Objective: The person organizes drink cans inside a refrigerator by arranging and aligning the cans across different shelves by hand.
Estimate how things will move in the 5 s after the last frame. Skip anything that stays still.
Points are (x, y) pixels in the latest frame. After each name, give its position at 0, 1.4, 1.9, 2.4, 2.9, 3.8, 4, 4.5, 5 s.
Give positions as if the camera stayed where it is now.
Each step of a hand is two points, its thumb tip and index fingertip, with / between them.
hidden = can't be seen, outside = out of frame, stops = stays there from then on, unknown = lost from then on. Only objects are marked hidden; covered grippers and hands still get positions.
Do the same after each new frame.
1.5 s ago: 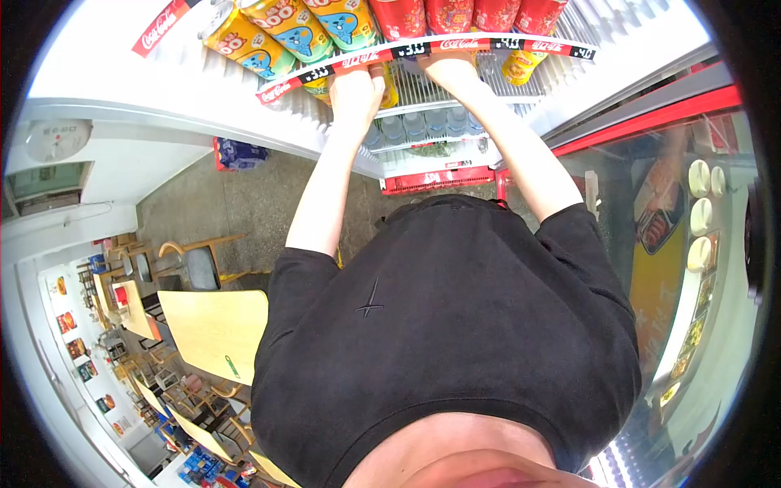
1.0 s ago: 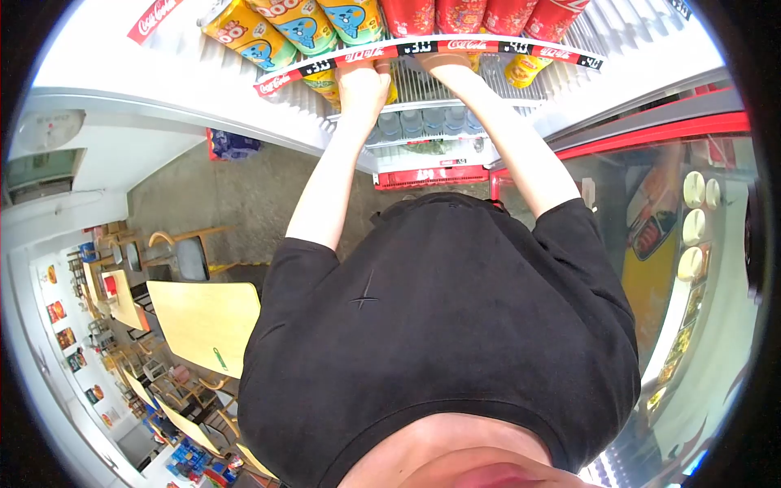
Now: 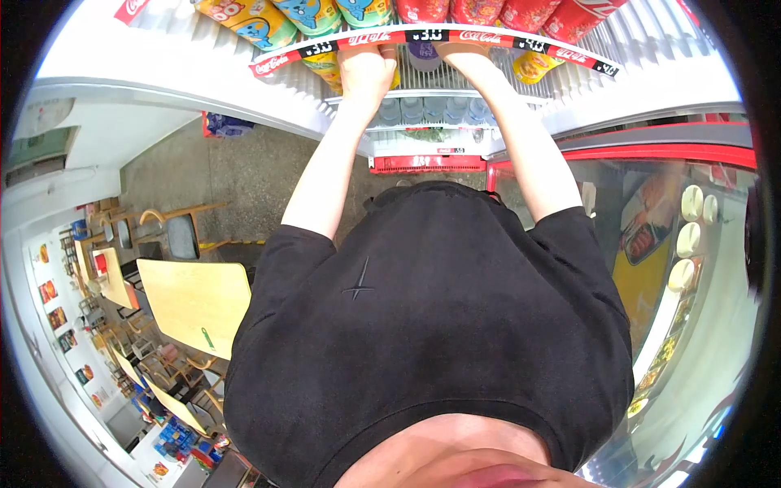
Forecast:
left hand: (389, 39)/(381, 32) (384, 42)/(375, 39) (377, 46)/(372, 51) (373, 54)/(370, 49) (375, 56)/(371, 54) (377, 51)/(372, 47) stops
right hand: (423, 24)/(432, 10) (420, 39)/(436, 29) (427, 40)/(436, 27) (426, 40)/(436, 30) (423, 47)/(443, 49) (503, 49)/(510, 41) (503, 45)/(509, 33) (479, 31)/(486, 23) (480, 31)/(490, 19)

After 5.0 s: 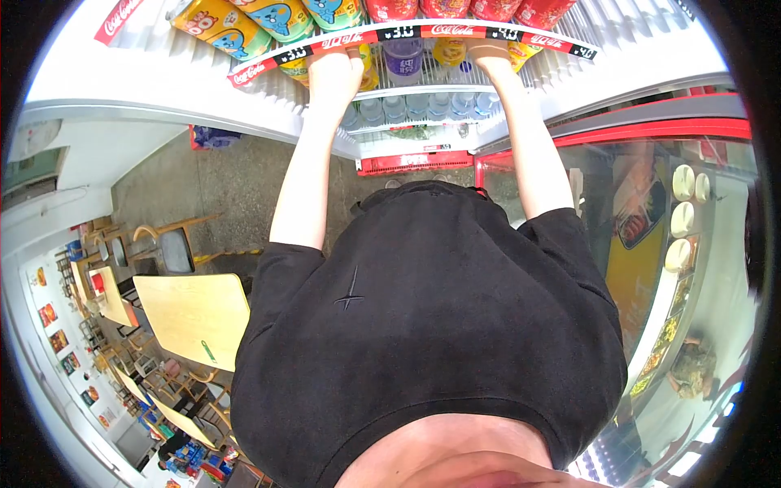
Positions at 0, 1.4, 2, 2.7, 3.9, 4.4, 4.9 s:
yellow can with green label: (522, 55) (522, 55) (522, 55) (509, 57) (495, 62) stops
right hand: (455, 25)/(464, 13) (456, 40)/(473, 30) (521, 65)/(543, 64) (523, 35)/(530, 34) (506, 41)/(517, 42) (502, 43)/(511, 43) (539, 41)/(537, 39)

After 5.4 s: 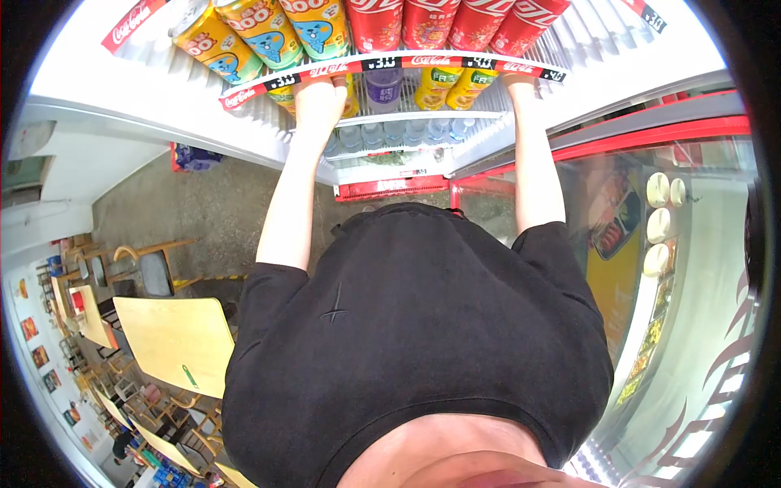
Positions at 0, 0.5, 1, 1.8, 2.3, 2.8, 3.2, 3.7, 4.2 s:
left hand: (341, 75)/(331, 69) (341, 75)/(331, 70) (341, 73)/(331, 68) (342, 76)/(332, 71) (341, 78)/(333, 67) (342, 74)/(331, 73) (344, 76)/(331, 78) (343, 76)/(332, 69) (349, 93)/(311, 70)
right hand: (505, 45)/(507, 43) (500, 36)/(505, 31) (500, 63)/(506, 57) (511, 74)/(538, 75) (445, 96)/(463, 90) (425, 105)/(444, 97) (416, 103)/(440, 91) (410, 104)/(437, 92) (411, 108)/(437, 89)

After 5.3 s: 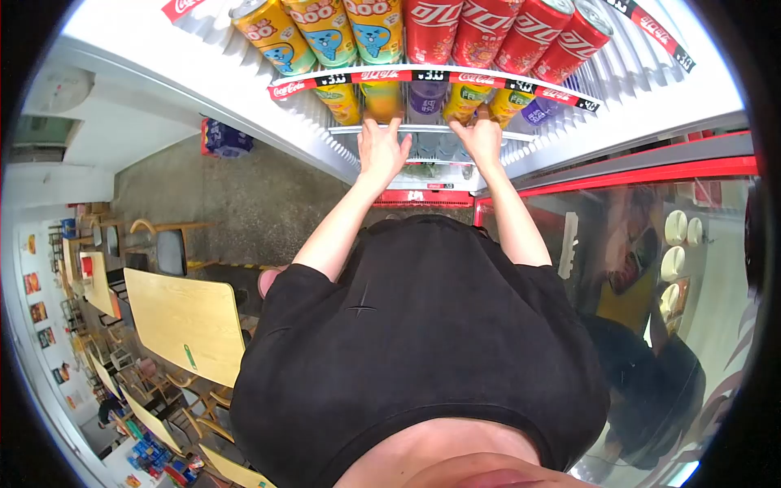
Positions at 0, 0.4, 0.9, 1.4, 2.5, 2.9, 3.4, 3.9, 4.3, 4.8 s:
left hand: (407, 137)/(398, 115) (404, 138)/(397, 113) (403, 137)/(394, 114) (436, 157)/(437, 126) (437, 142)/(436, 108) (441, 141)/(439, 104) (433, 150)/(435, 124) (404, 137)/(397, 115) (404, 127)/(396, 106) (405, 128)/(395, 105)

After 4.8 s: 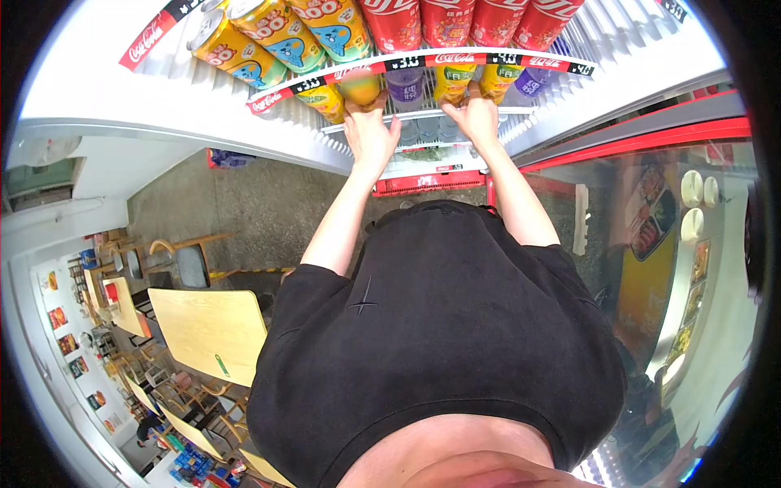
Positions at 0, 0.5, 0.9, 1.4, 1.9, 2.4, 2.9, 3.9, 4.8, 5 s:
right hand: (441, 103)/(467, 87) (441, 103)/(467, 87) (442, 104)/(467, 85) (466, 108)/(486, 99) (480, 95)/(504, 95) (477, 93)/(502, 95) (472, 96)/(497, 95) (504, 93)/(543, 97) stops

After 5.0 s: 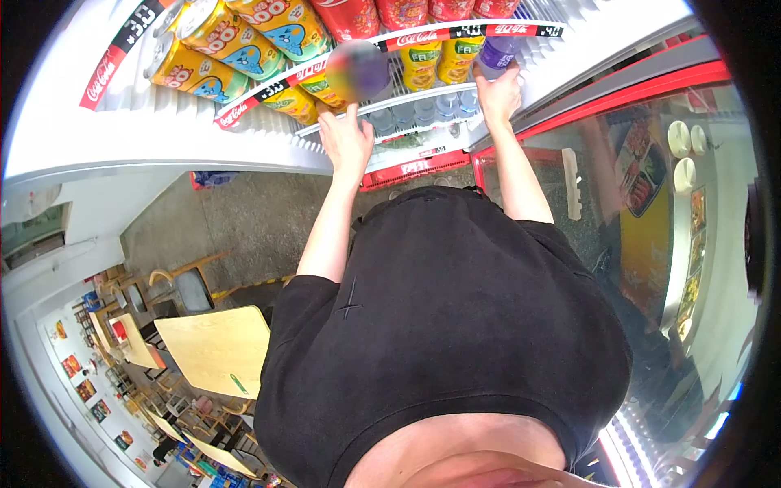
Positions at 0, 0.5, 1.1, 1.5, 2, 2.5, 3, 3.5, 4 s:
left hand: (363, 121)/(354, 91) (361, 124)/(352, 97) (363, 132)/(348, 108) (363, 134)/(349, 112) (362, 136)/(347, 112) (366, 133)/(349, 112) (363, 138)/(350, 113) (365, 143)/(348, 115) (410, 129)/(407, 88)
right hand: (475, 66)/(512, 62) (475, 69)/(509, 63) (475, 72)/(508, 63) (476, 70)/(508, 63) (477, 72)/(507, 64) (476, 73)/(507, 65) (476, 77)/(508, 71) (480, 115)/(491, 109) (535, 3)/outside

